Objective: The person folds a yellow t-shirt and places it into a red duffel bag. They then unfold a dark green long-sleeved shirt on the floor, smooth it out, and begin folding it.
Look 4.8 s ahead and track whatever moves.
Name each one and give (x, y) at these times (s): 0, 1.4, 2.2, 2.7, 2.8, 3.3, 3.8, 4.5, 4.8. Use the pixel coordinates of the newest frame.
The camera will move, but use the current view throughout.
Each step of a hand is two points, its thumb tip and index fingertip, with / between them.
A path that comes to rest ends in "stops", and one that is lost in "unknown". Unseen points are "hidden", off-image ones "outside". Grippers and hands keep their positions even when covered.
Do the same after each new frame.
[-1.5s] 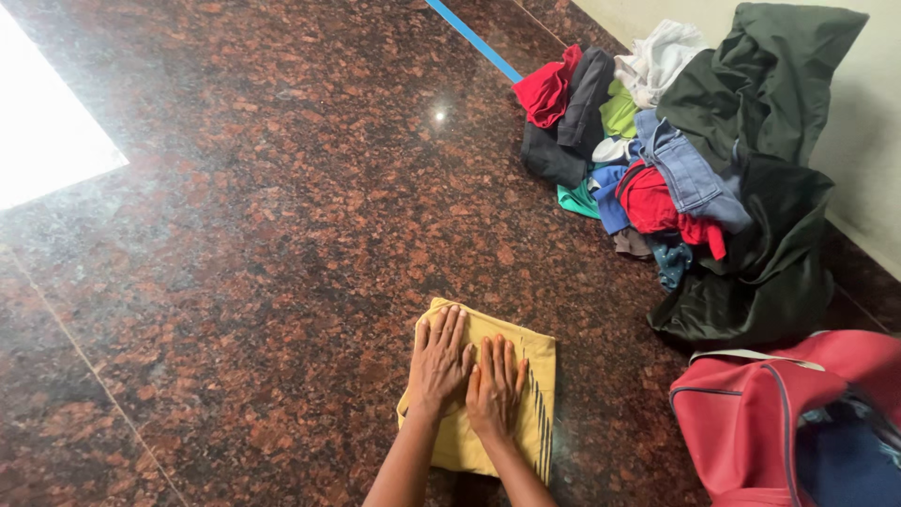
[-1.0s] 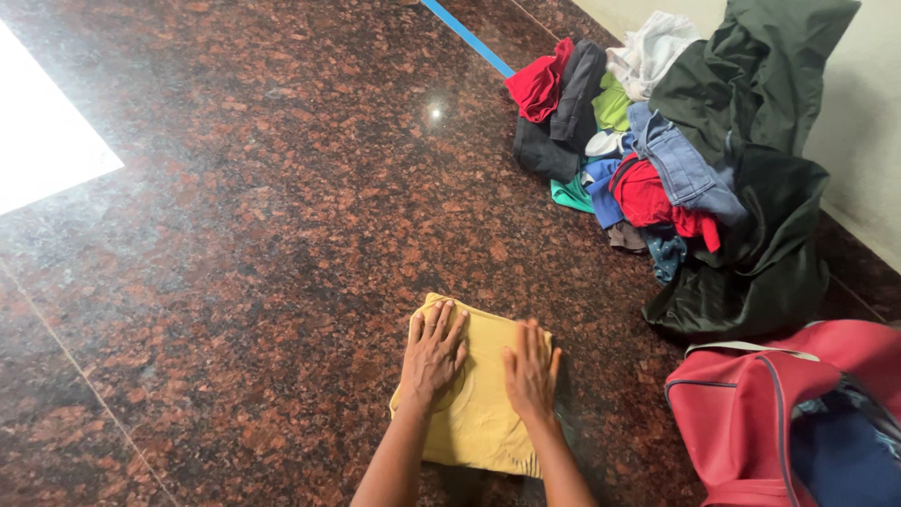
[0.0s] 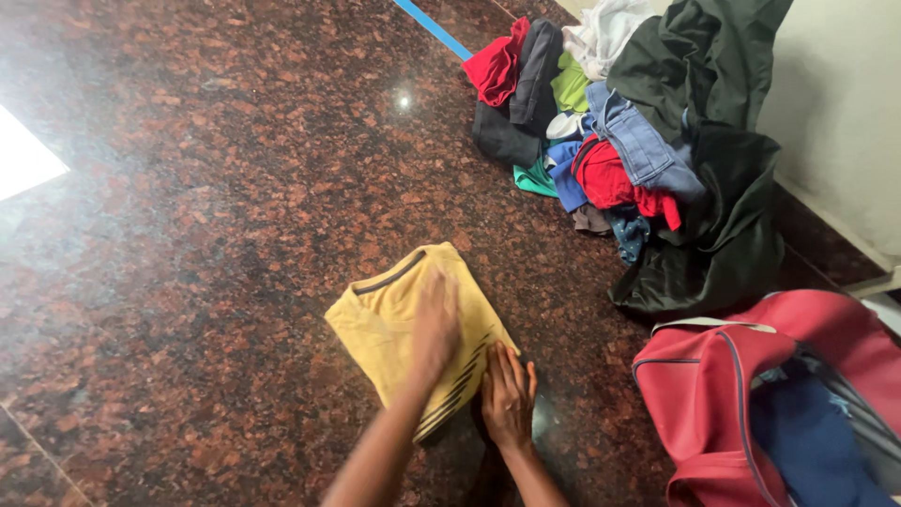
yellow t-shirt: (420, 342) (430, 341) (455, 344) (468, 359) stops
left hand: (446, 313)/(456, 277) (385, 367)/(351, 336) (441, 369)/(417, 338) (430, 369)/(411, 337) (435, 363)/(413, 329) (372, 334)/(361, 319) (382, 331)/(367, 324) (470, 351)/(457, 311) (409, 305)/(402, 286)
right hand: (489, 375)/(495, 349) (497, 372)/(510, 348) (478, 370)/(493, 353) (487, 380)/(519, 355) stops

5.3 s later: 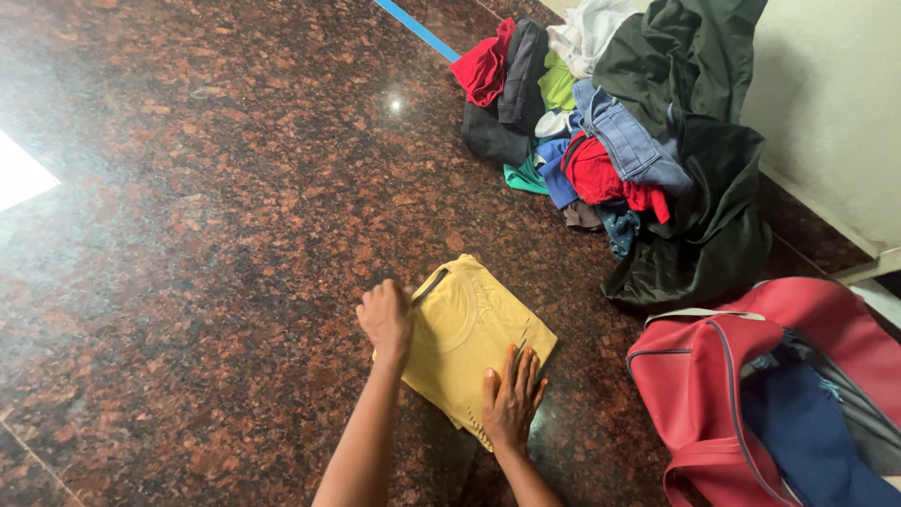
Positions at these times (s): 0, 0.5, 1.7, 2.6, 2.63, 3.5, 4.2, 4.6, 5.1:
yellow t-shirt: (466, 348) (466, 348) (423, 352) (426, 351) (427, 351) (408, 373) stops
left hand: (406, 289)/(396, 291) (457, 320)/(445, 286) (403, 338)/(388, 306) (415, 321)/(383, 294) (415, 321)/(384, 294) (402, 306)/(406, 294) (444, 384)/(438, 342) stops
right hand: (489, 371)/(516, 345) (488, 373)/(517, 347) (473, 382)/(477, 352) (475, 381)/(480, 352) (475, 381)/(481, 352) (467, 382)/(475, 349) (489, 374)/(505, 350) (475, 308)/(479, 293) (462, 288)/(467, 288)

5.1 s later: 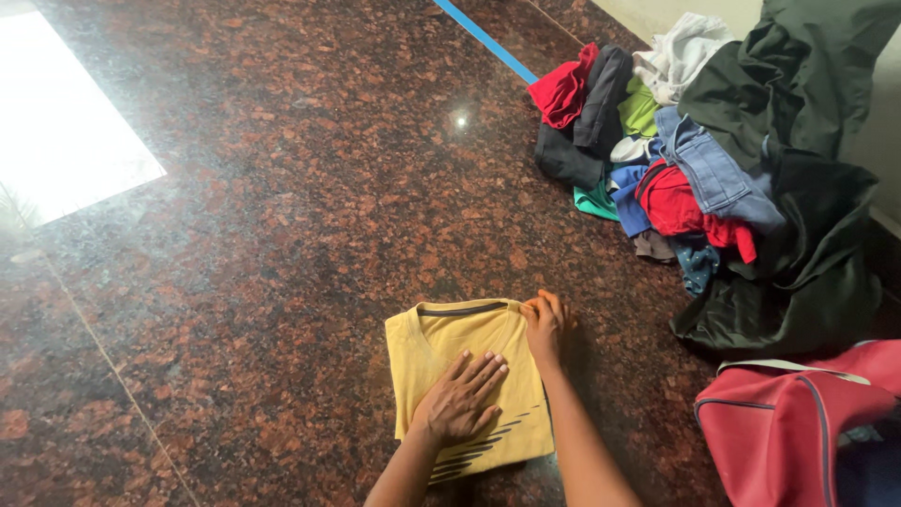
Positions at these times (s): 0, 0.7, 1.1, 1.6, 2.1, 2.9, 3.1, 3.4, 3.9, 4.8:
yellow t-shirt: (469, 386) (462, 393) (468, 397) (504, 409) (543, 405) (664, 403) (664, 403) (664, 403) (664, 403) (543, 382)
red duffel bag: (814, 430) (814, 430) (814, 430) (814, 430) outside outside outside outside (817, 479) (814, 473)
left hand: (498, 406)/(503, 364) (497, 406)/(499, 369) (500, 406)/(505, 365) (504, 403)/(507, 361) (517, 390)/(523, 356) (813, 424)/(772, 382) (780, 418)/(762, 391) (742, 390)/(734, 379) (678, 357)/(672, 348) (461, 322)/(441, 303)
right hand: (526, 309)/(531, 309) (486, 347)/(508, 314) (493, 365)/(518, 333) (665, 369)/(723, 351) (757, 433)/(834, 421) (774, 482)/(822, 440) (772, 487)/(807, 438) (729, 452)/(750, 423) (640, 440)/(662, 407) (566, 391)/(594, 366)

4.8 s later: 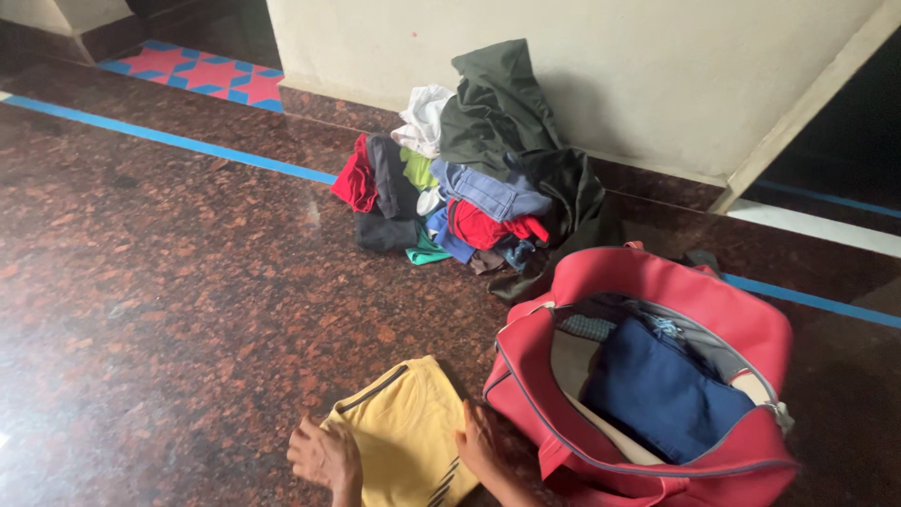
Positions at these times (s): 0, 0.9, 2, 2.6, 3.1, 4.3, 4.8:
yellow t-shirt: (405, 439) (414, 454) (679, 383) (626, 355) (631, 355) (636, 352) (628, 350)
left hand: (334, 424)/(306, 417) (360, 431)/(354, 425) (603, 308)/(598, 294) (564, 316)/(559, 304) (580, 324)/(573, 300) (546, 322)/(549, 309) (553, 331)/(552, 313)
right hand: (453, 427)/(464, 392) (444, 424)/(458, 398) (698, 367)/(693, 359) (647, 340)/(641, 329) (644, 363)/(650, 354) (542, 359)/(550, 319) (576, 333)/(589, 308)

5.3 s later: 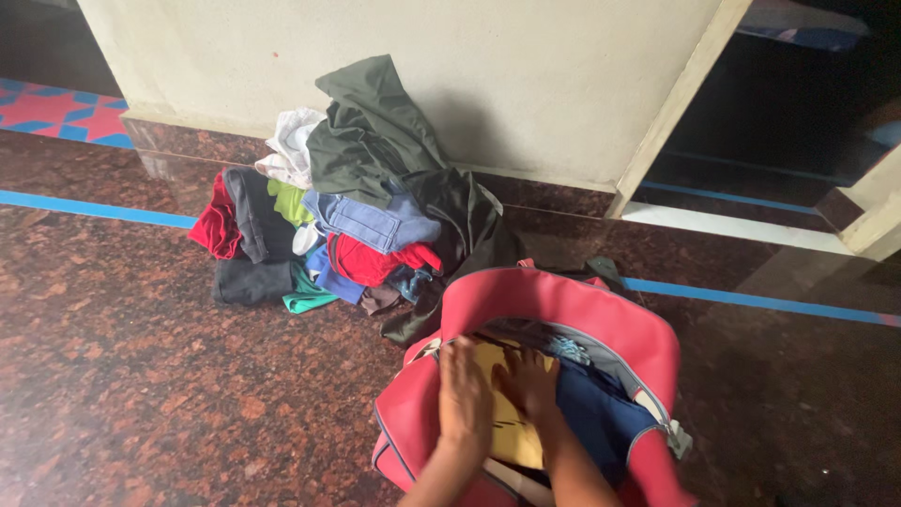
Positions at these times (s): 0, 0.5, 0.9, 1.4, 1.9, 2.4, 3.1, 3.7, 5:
yellow t-shirt: (504, 401) (501, 394) (501, 395) (500, 391) (497, 401) (570, 387) (632, 392) stops
red duffel bag: (532, 394) (532, 394) (532, 394) (530, 402) (531, 400) (602, 392) (651, 389) (641, 378) (641, 378)
dark green long-sleeved shirt: (472, 228) (472, 228) (472, 228) (472, 228) (472, 228) (472, 228) (472, 228) (472, 228) (405, 410)
left hand: (479, 396)/(471, 355) (529, 448)/(508, 405) (527, 445)/(507, 411) (473, 424)/(470, 391) (413, 399)/(402, 365) (408, 442)/(389, 416) (402, 466)/(381, 434) (400, 465)/(379, 433) outside
right hand: (496, 371)/(508, 348) (498, 392)/(503, 362) (496, 395)/(504, 365) (464, 427)/(473, 380) (454, 438)/(470, 393) (527, 425)/(538, 385) (578, 408)/(590, 376) (420, 344)/(419, 313) outside

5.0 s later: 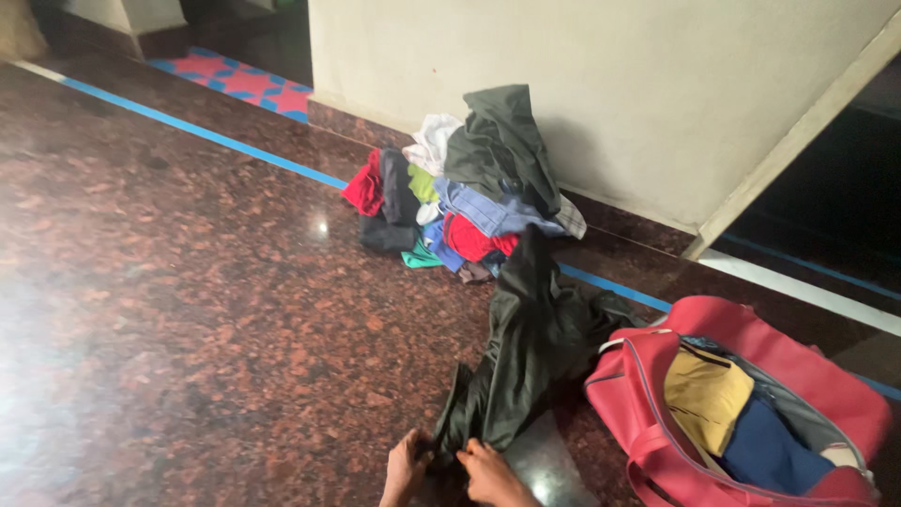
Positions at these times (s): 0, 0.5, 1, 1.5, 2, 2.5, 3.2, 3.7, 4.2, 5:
dark green long-sleeved shirt: (528, 352) (499, 375) (385, 341) (357, 327) (298, 288) (276, 287) (369, 394) (355, 371) (363, 371) (382, 370)
left hand: (432, 449)/(427, 434) (406, 362)/(413, 348) (307, 259)/(324, 241) (305, 166)/(316, 182) (398, 111)/(353, 85) (169, 106)/(113, 74) (336, 359)/(298, 321) (357, 462)/(343, 408) (353, 485)/(343, 417) (215, 452)/(198, 423)
right hand: (471, 477)/(454, 452) (445, 366)/(437, 340) (434, 229)/(434, 215) (399, 274)/(412, 260) (333, 312)/(363, 278) (451, 307)/(442, 295) (441, 336)/(448, 317) (450, 392)/(458, 360) (419, 421)/(431, 419) (506, 376)/(500, 378)

